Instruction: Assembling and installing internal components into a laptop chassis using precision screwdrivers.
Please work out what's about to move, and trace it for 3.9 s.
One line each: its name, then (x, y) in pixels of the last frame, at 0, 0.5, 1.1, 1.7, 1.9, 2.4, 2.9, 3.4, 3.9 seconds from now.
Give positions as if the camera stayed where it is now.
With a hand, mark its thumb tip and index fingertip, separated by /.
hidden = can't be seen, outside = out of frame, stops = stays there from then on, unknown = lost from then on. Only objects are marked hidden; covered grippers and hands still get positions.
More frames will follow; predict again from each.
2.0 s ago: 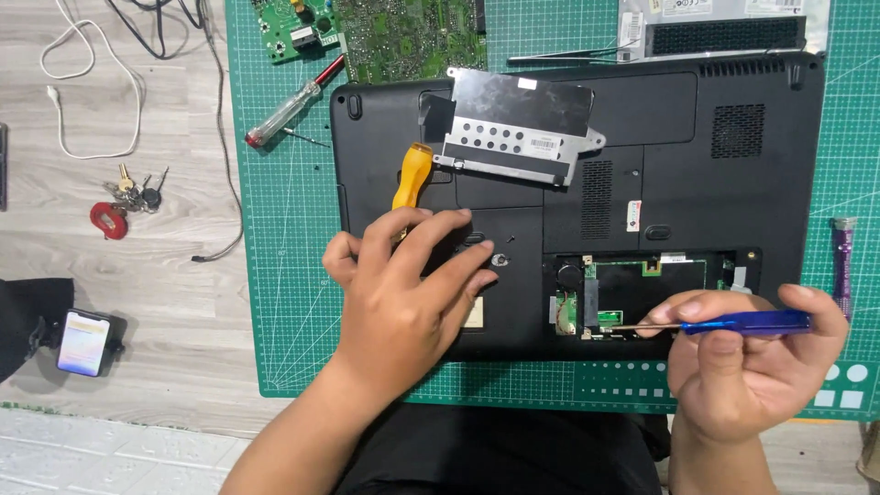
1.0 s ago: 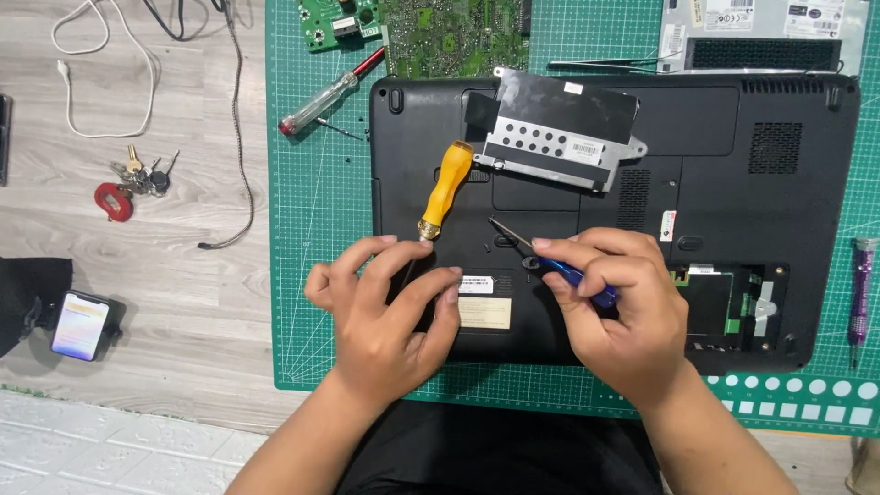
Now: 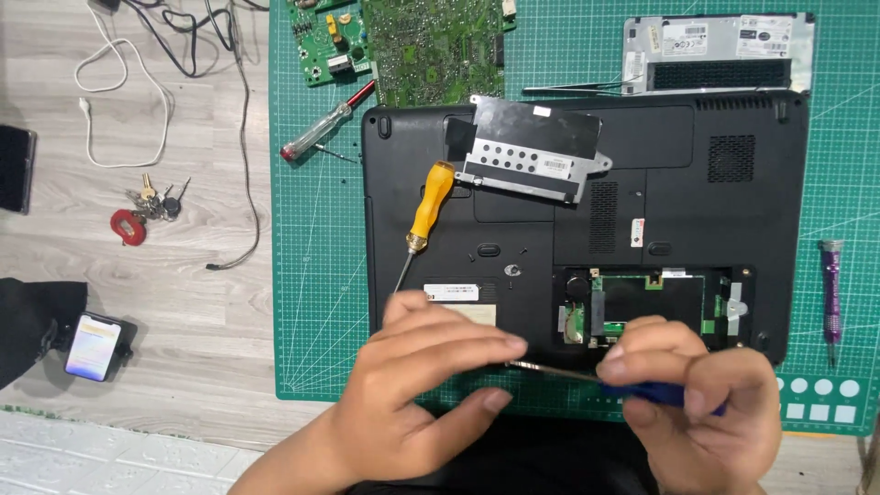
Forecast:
blue-handled screwdriver: (622, 386) (625, 408) (633, 413) (588, 449) (585, 446) (576, 459) (575, 468) (613, 471) (760, 313)
small black screw: (507, 363) (509, 392) (517, 393) (507, 393) (503, 386) hidden hidden hidden hidden
left hand: (503, 401)/(519, 355) (503, 401)/(526, 390) (508, 395)/(511, 380) (501, 392)/(512, 383) (498, 393)/(511, 386) (499, 404)/(511, 395) (506, 417)/(519, 403) (507, 425)/(531, 390) (543, 402)/(559, 389)
right hand: (631, 402)/(698, 395) (631, 420)/(692, 413) (648, 430)/(709, 423) (599, 465)/outside (589, 460)/(607, 484) (574, 468)/(574, 468) (567, 467)/(570, 469) (604, 482)/(637, 483) (744, 309)/(822, 320)

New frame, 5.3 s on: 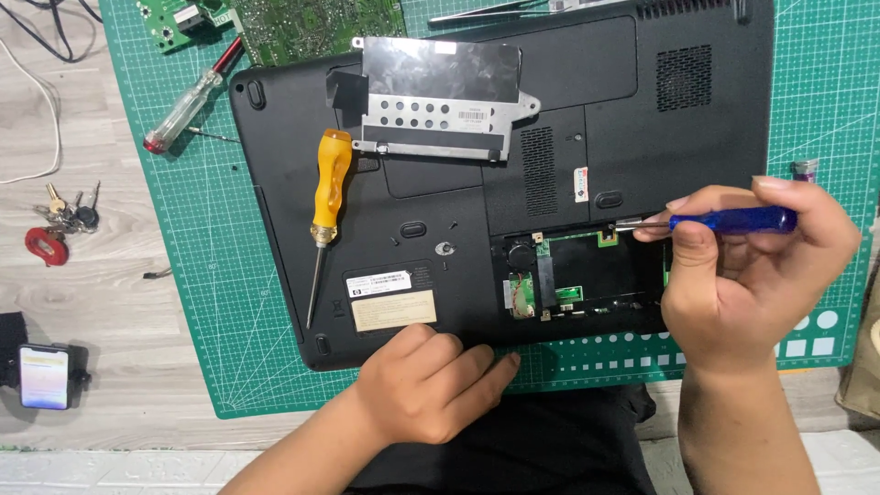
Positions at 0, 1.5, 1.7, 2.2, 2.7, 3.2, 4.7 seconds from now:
blue-handled screwdriver: (708, 223) (666, 236) (673, 236) (674, 232) (675, 227) (673, 230) (808, 236)
left hand: (499, 367)/(514, 352) (497, 370)/(512, 356) (497, 376)/(510, 355) (686, 268)/(710, 261) (676, 259)/(716, 214) (676, 256)/(726, 210) (504, 251)/(537, 206)
right hand: (689, 206)/(765, 191) (651, 231)/(719, 218) (611, 239)/(692, 201) (674, 234)/(681, 256) (665, 240)/(660, 196) (660, 243)/(663, 245) (775, 241)/(810, 213)

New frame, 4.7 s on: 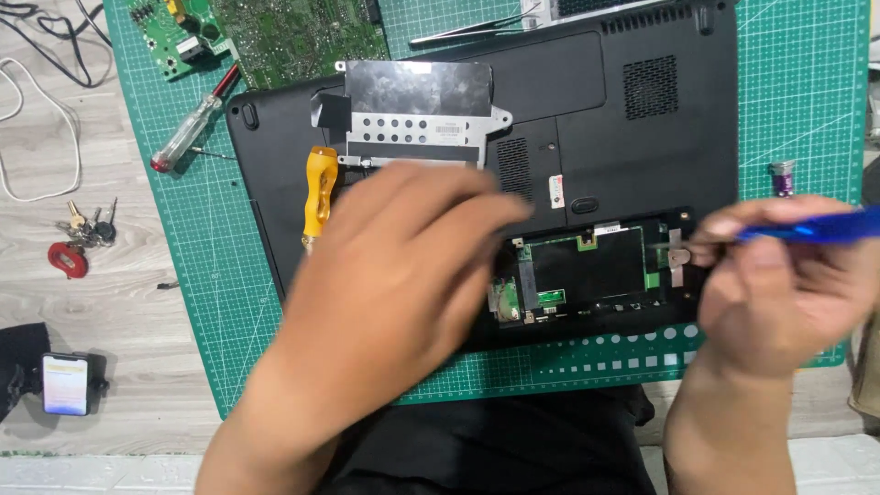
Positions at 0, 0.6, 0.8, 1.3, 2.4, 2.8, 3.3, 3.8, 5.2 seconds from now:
blue-handled screwdriver: (787, 232) (782, 303) (744, 331) (585, 358) (504, 341) (510, 339) (529, 353) (548, 390) (567, 416)
small black screw: hidden (420, 269) (420, 269) (420, 269) (420, 269) (420, 269) (428, 288) (437, 336) (462, 357)
left hand: (485, 248)/(513, 205) (344, 324)/(345, 303) (345, 299)/(340, 281) (366, 249)/(361, 239) (356, 267)/(349, 261) (345, 265)/(338, 255) (381, 301)/(380, 274) (427, 339)/(431, 318) (460, 348)/(468, 332)
right hand: (756, 238)/(787, 211) (784, 320)/(779, 318) (752, 353)/(755, 322) (564, 375)/(594, 374) (485, 344)/(492, 347) (494, 342)/(500, 351) (515, 360)/(532, 359) (527, 407)/(556, 399) (543, 417)/(586, 403)

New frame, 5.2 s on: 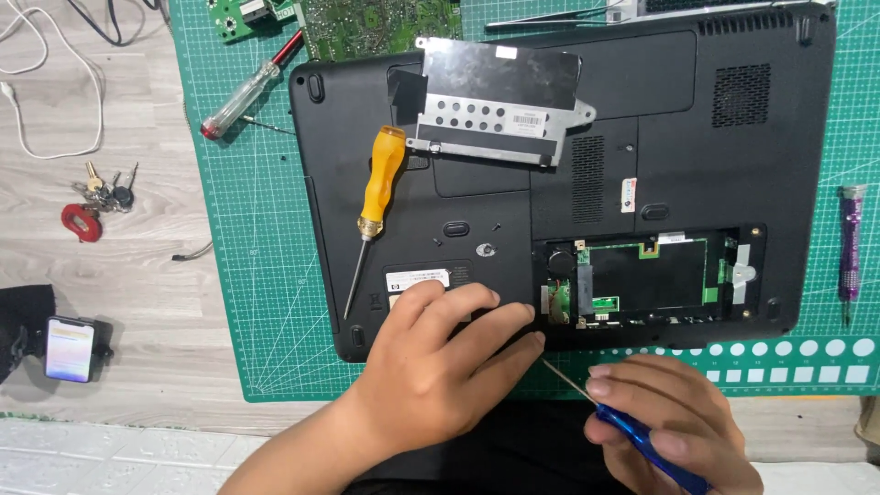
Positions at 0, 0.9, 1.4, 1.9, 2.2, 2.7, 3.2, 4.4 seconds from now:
blue-handled screwdriver: (626, 428) (637, 413) (638, 411) (644, 416) (805, 347) (771, 342) (761, 344) (732, 339)
small black screw: (542, 359) (544, 368) (546, 364) (550, 370) (673, 309) (666, 311) (666, 308) (672, 303)
left hand: (522, 348)/(533, 332) (526, 360)/(532, 341) (529, 361)/(530, 346) (531, 364)/(531, 340) (528, 361)/(532, 329) (529, 338)/(534, 314) (530, 336)/(533, 316) (530, 334)/(533, 321)
right hand: (592, 426)/(656, 417) (609, 424)/(684, 391) (612, 419)/(687, 391) (620, 426)/(704, 391) (777, 347)/(865, 320) (738, 326)/(807, 312) (721, 332)/(794, 318) (688, 358)/(801, 334)

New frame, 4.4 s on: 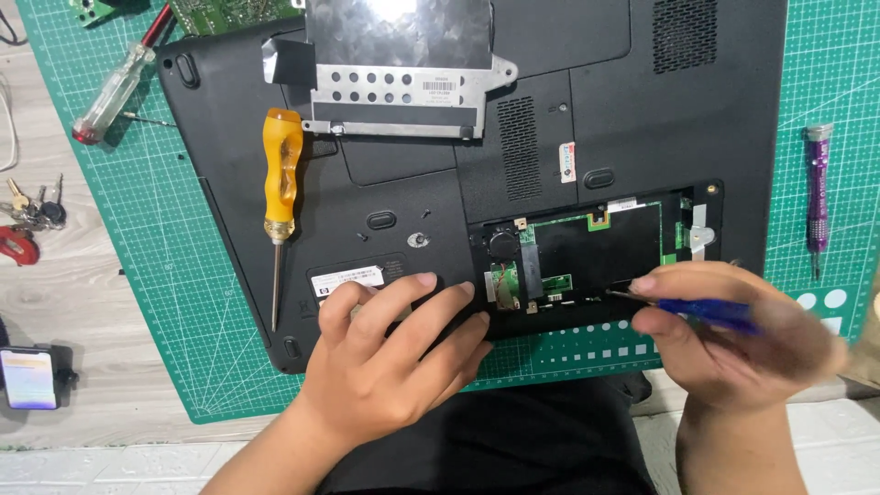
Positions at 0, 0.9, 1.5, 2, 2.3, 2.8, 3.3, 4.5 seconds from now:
blue-handled screwdriver: (690, 308) (687, 306) (676, 329) (678, 333) (684, 331) (683, 330) (683, 328) (733, 352)
left hand: (477, 324)/(476, 312) (477, 323)/(476, 312) (478, 325)/(477, 313) (479, 325)/(475, 314) (478, 324)/(476, 314) (479, 323)/(476, 313) (478, 325)/(476, 312) (668, 361)/(742, 342)
right hand: (648, 329)/(761, 300) (687, 328)/(743, 309) (665, 346)/(735, 335) (642, 346)/(686, 308) (651, 333)/(693, 303) (653, 328)/(693, 308) (644, 321)/(687, 313) (669, 310)/(717, 327)

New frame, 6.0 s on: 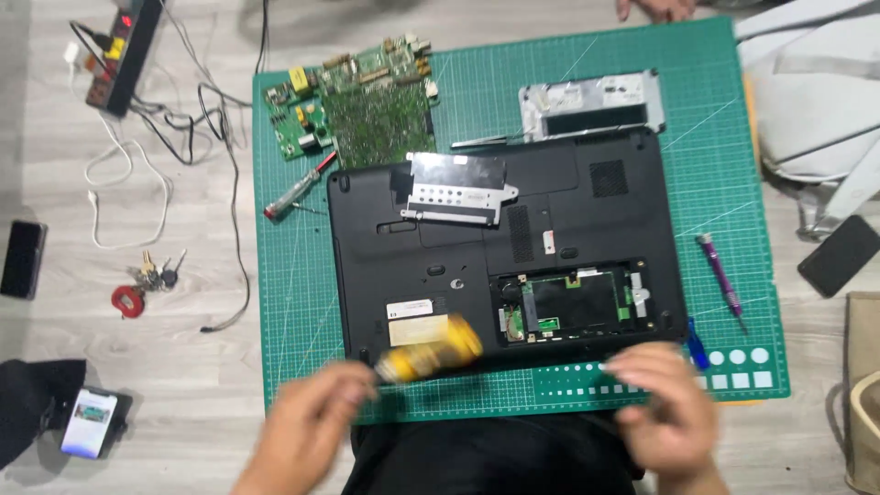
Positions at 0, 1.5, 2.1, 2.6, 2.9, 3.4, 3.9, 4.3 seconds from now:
yellow-handled screwdriver: (401, 366) (649, 238) (621, 257) (636, 259) (634, 260) stops
left hand: (361, 389)/(375, 394) (554, 323)/(551, 260) (654, 296)/(677, 229) (646, 293)/(685, 262) (651, 285)/(682, 265) (677, 311)/(683, 286) (665, 306)/(680, 273) (613, 291)/(682, 271)
right hand: (617, 406)/(627, 371) (619, 247)/(694, 218) (616, 277)/(651, 235) (620, 275)/(616, 253) (628, 277)/(623, 256) (607, 295)/(617, 251) (607, 286)/(616, 243) (610, 273)/(607, 254)

